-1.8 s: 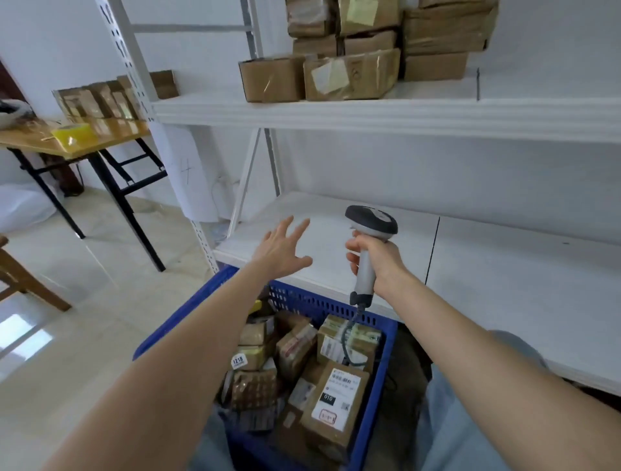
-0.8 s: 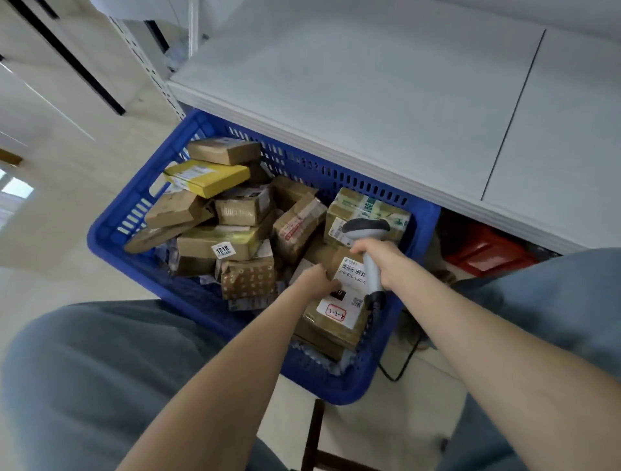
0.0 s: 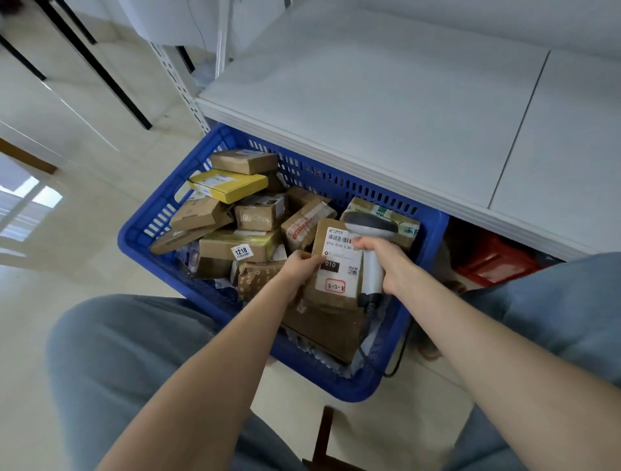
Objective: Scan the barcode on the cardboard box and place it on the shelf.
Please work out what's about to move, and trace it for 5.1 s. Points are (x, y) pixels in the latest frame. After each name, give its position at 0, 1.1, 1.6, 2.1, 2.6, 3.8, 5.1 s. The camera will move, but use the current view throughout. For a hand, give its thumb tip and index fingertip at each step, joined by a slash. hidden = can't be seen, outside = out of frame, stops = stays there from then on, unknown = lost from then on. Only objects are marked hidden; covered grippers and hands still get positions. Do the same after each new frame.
gray and black barcode scanner: (372, 252) (416, 254) (403, 289) (406, 290) (408, 285) hidden hidden
cardboard box with red-marked white label: (337, 265) (348, 222) (353, 227) (356, 226) (355, 221) hidden hidden
left hand: (324, 255)/(311, 256) (322, 228)/(311, 214) (332, 233)/(317, 217) stops
right hand: (349, 249)/(350, 246) (384, 257)/(382, 254) (374, 290)/(369, 303) (374, 291)/(372, 309) (376, 286)/(373, 303) unknown

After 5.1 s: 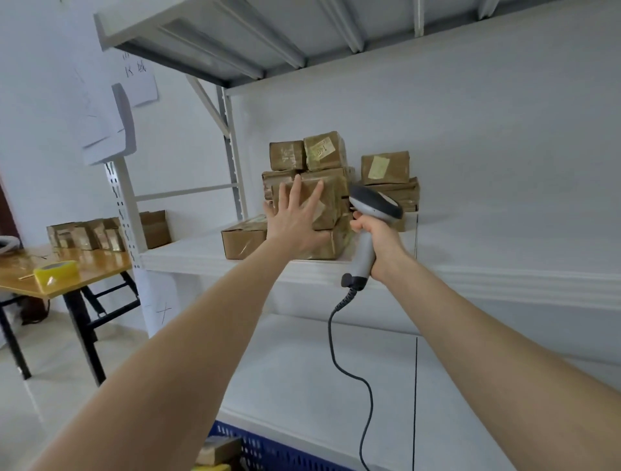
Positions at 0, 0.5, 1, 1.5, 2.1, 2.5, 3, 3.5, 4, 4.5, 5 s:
gray and black barcode scanner: (368, 230) (365, 245) (338, 370) outside outside outside outside outside outside outside outside
cardboard box with green-printed tape: outside outside outside outside outside outside outside outside (284, 470) (278, 449) (286, 447)
left hand: (333, 231)/(321, 179) (323, 239)/(312, 195) (296, 383)/(286, 339) outside/(274, 469) outside outside outside outside outside outside/(258, 462) outside/(259, 463)
right hand: (347, 225)/(351, 223) (344, 245)/(344, 236) (317, 369)/(316, 357) outside outside outside outside outside outside outside outside

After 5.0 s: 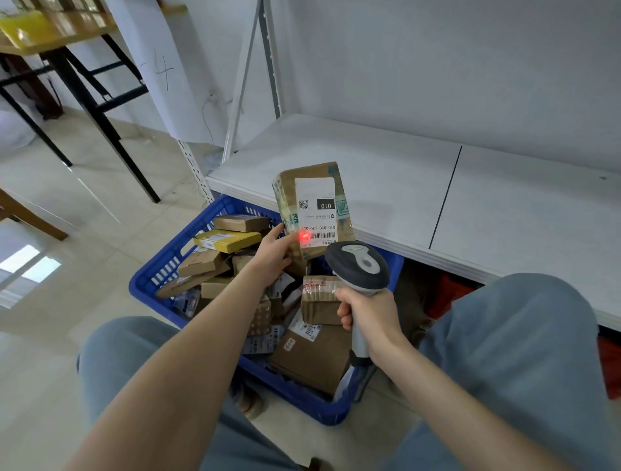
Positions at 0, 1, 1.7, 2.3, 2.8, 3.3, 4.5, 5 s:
gray and black barcode scanner: (359, 288) (392, 136) outside outside outside outside outside outside
cardboard box with green-printed tape: (314, 211) (300, 110) outside outside outside outside outside outside
left hand: (306, 233)/(286, 226) (274, 138)/(279, 144) outside outside outside outside outside outside
right hand: (336, 292)/(338, 307) (364, 148)/(364, 150) outside outside outside outside outside outside

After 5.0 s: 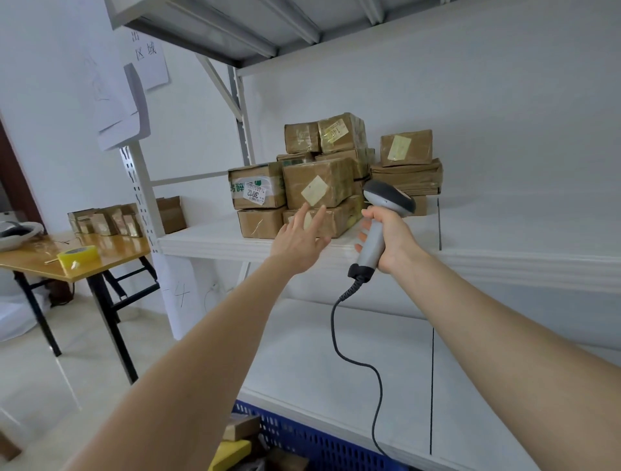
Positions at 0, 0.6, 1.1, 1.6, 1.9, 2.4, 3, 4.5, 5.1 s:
gray and black barcode scanner: (378, 223) (332, 369) outside outside outside outside outside outside outside
left hand: (327, 234)/(321, 204) (291, 377)/(278, 347) outside/(286, 467) outside outside outside outside outside outside
right hand: (358, 215)/(360, 218) (311, 371)/(313, 365) outside outside (337, 470)/outside outside outside outside outside

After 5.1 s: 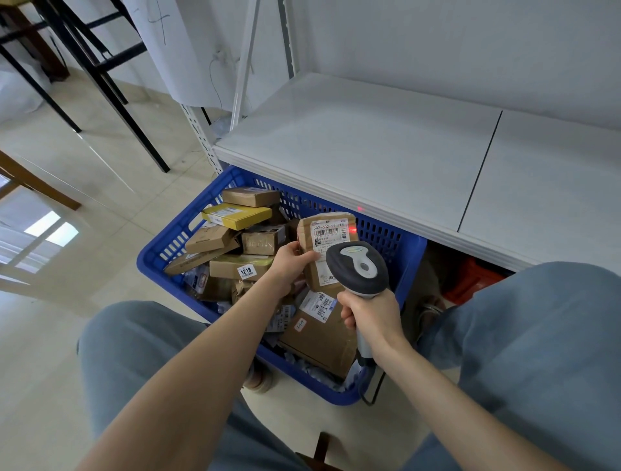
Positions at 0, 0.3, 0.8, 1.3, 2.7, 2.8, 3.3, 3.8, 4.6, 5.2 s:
gray and black barcode scanner: (359, 288) (359, 286) (403, 183) outside hidden hidden hidden (387, 54) (309, 226) (303, 227)
cardboard box with red-printed tape: (328, 251) (329, 248) (324, 177) outside outside outside outside outside hidden hidden
left hand: (319, 254)/(315, 247) (319, 252)/(316, 245) (305, 179)/(305, 176) outside unknown
right hand: (341, 297)/(340, 307) (341, 296)/(339, 304) (375, 196)/(377, 204) outside unknown

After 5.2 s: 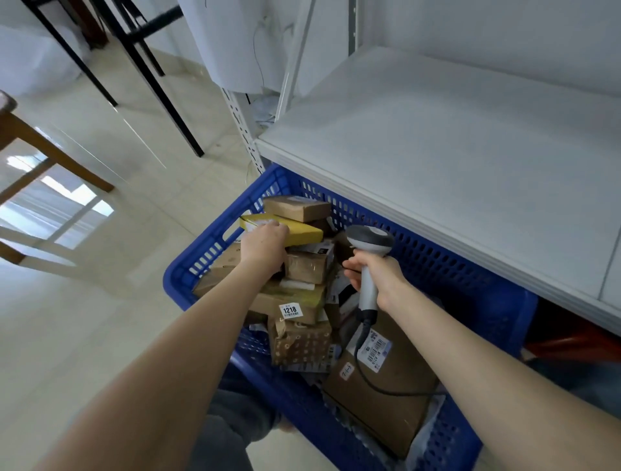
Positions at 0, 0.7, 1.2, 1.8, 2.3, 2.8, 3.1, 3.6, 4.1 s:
gray and black barcode scanner: (369, 264) (462, 293) (485, 304) (474, 366) (466, 403) (461, 400) (458, 401) (456, 391) outside
flat yellow box: (281, 229) (408, 269) (383, 305) (388, 273) (401, 276) (401, 272) (402, 272) (406, 268) (442, 119)
left hand: (281, 243)/(284, 228) (373, 304)/(375, 274) (317, 252)/(316, 255) (326, 281)/(325, 277) (338, 286)/(335, 282) (338, 286)/(328, 278) (338, 286)/(329, 278) (343, 285)/(334, 277) (319, 162)/(313, 162)
right hand: (351, 261)/(349, 261) (427, 283)/(438, 278) (447, 315)/(448, 299) (435, 362)/(435, 375) (427, 399)/(432, 422) (422, 401)/(430, 426) (421, 400)/(431, 440) (420, 396)/(423, 407) outside

